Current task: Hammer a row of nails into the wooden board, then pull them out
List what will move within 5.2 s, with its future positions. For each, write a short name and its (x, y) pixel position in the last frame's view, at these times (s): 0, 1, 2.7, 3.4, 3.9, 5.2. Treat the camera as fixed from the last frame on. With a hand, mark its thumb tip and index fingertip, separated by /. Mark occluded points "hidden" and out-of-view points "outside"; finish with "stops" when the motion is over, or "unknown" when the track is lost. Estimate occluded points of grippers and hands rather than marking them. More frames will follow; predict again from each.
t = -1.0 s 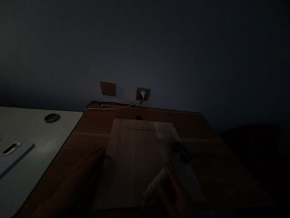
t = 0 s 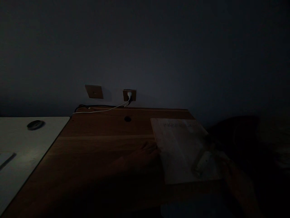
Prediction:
square wooden board: (186, 148) (153, 148) (120, 150) stops
left hand: (157, 171)/(162, 152) (122, 174)/(131, 168) (115, 139)/(117, 121) (114, 127)/(119, 118) (112, 122)/(117, 122) (117, 124)/(118, 124)
right hand: (223, 165)/(218, 162) (199, 167)/(193, 161) (140, 128)/(143, 122) (147, 120)/(148, 120) (146, 122)/(147, 121) (141, 118)/(145, 120)

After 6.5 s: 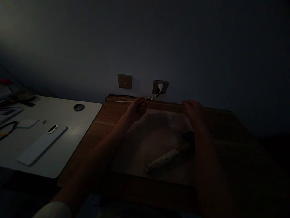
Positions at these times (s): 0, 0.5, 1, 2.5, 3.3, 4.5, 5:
left hand: (146, 99)/(144, 103) (149, 117)/(151, 114) (148, 114)/(149, 115) (153, 116)/(154, 116) (157, 106)/(158, 117) (167, 123)/(163, 127) (169, 119)/(165, 124)
right hand: (180, 100)/(182, 107) (165, 117)/(166, 120) (183, 96)/(184, 104) (163, 102)/(169, 108) (151, 100)/(149, 112) (171, 92)/(161, 101) (180, 89)/(167, 98)

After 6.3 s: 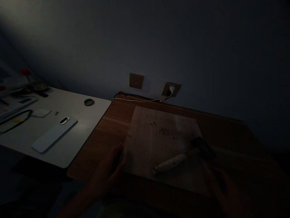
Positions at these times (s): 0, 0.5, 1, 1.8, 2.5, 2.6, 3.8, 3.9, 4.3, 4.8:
square wooden board: (166, 147) (146, 146) (127, 141) (126, 140) (170, 158) stops
black rubber mallet with white grip: (184, 157) (184, 157) (184, 157) (184, 157) (184, 157) (184, 157) (198, 168) (196, 167) (194, 139) (121, 105)
left hand: (123, 159)/(124, 145) (98, 155)/(99, 151) (77, 137)/(76, 139) (87, 133)/(84, 131) (126, 159)/(130, 153) (126, 156)/(130, 151) (179, 191)/(179, 173) (177, 181)/(179, 172) (158, 147)/(158, 142) (120, 120)/(115, 124)

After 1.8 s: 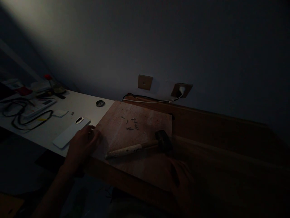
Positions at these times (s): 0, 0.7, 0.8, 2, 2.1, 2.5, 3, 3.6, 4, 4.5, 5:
square wooden board: (136, 140) (182, 161) stops
black rubber mallet with white grip: (141, 147) (141, 147) (141, 147) (215, 175) (212, 173) (205, 143) (127, 106) (137, 116) (138, 118) (141, 120) (140, 121)
left hand: (100, 132)/(97, 130) (136, 159)/(140, 153) (136, 156)/(140, 151) (194, 197)/(193, 178) (190, 186)/(192, 177) (169, 149)/(169, 143) (130, 121)/(126, 124) (134, 127)/(130, 128) (134, 129)/(130, 130) (134, 130)/(132, 130) (130, 131)/(127, 129)
right hand: (169, 167)/(166, 158) (242, 195)/(243, 195) (241, 194)/(242, 195) (205, 170)/(202, 168) (205, 169)/(201, 167) (191, 160)/(189, 142) (192, 145)/(185, 141) (175, 133)/(174, 133) (165, 126)/(163, 126) (162, 125)/(161, 126) (161, 125)/(160, 117)

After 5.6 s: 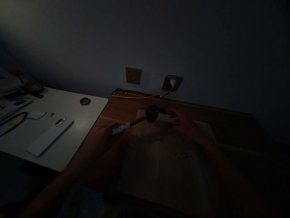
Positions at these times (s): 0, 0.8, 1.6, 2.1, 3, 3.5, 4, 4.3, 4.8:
black rubber mallet with white grip: (135, 122) (133, 119) (131, 120) (136, 121) (143, 122) (132, 111) (135, 118) (138, 121) (137, 121)
left hand: (120, 133)/(118, 130) (122, 132)/(119, 131) (120, 133)/(117, 132) (123, 133)/(120, 131) (129, 132)/(126, 129) (124, 126)/(119, 126) (125, 131)/(122, 133) (126, 135)/(124, 135) (125, 135)/(123, 134)
right hand: (167, 124)/(166, 111) (176, 133)/(171, 131) (159, 123)/(156, 122) (157, 122)/(155, 118) (160, 125)/(161, 115) (165, 143)/(158, 140) (168, 128)/(164, 126) (165, 124)/(164, 122) (164, 125)/(162, 121)

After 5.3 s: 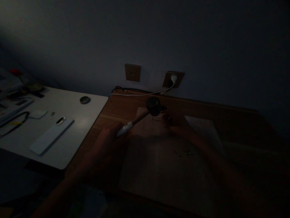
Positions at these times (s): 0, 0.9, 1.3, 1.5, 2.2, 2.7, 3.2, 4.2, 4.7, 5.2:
black rubber mallet with white grip: (137, 120) (149, 123) (145, 117) (144, 117) (144, 121) (145, 122) (156, 120) (160, 121) (157, 121) (156, 122)
left hand: (125, 134)/(123, 135) (133, 133)/(132, 132) (132, 130)/(130, 130) (132, 130)/(130, 130) (130, 135)/(129, 133) (131, 135)/(130, 134) (139, 133)/(138, 131) (145, 135)/(144, 132) (145, 136)/(143, 132) (143, 136)/(142, 133)
right hand: (164, 124)/(158, 115) (171, 125)/(172, 109) (170, 129)/(167, 124) (159, 141)/(153, 141) (170, 121)/(166, 122) (170, 122)/(165, 117) (169, 123)/(170, 116) (194, 149)/(184, 152) (180, 123)/(178, 123) (177, 123)/(174, 123)

